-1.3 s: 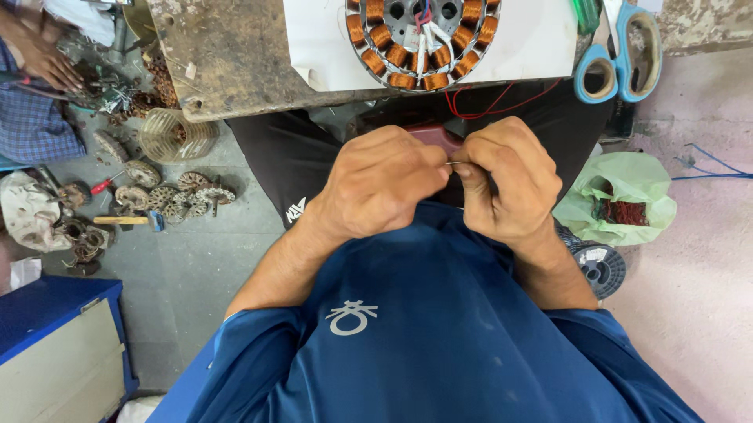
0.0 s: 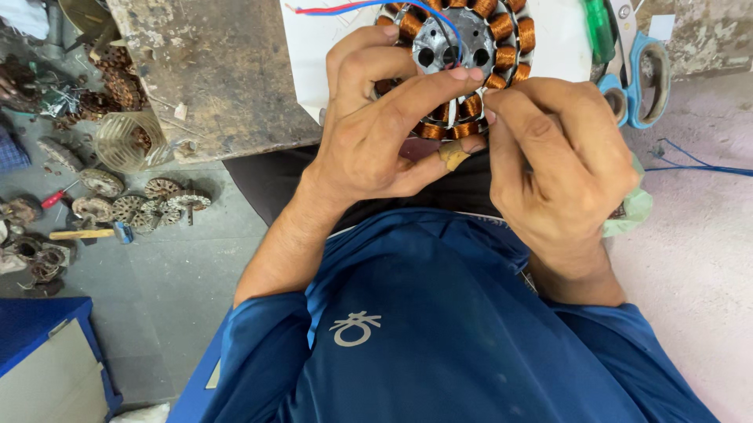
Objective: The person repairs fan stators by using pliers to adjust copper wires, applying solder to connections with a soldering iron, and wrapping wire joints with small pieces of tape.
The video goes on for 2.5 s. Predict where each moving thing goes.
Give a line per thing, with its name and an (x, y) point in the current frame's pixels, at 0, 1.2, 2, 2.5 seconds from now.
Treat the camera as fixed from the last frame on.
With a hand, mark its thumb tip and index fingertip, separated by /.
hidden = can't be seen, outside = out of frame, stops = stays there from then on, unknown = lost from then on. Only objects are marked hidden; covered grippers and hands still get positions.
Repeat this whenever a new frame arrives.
small white square of insulating tape: (661, 27) hidden (527, 233) (517, 233)
left hand: (478, 151)/(466, 78) (587, 305)/(654, 290) (481, 235)/(501, 222) (490, 239)/(505, 224)
right hand: (501, 102)/(499, 98) (696, 133)/(711, 130) (510, 225)/(511, 192) (505, 213)/(505, 197)

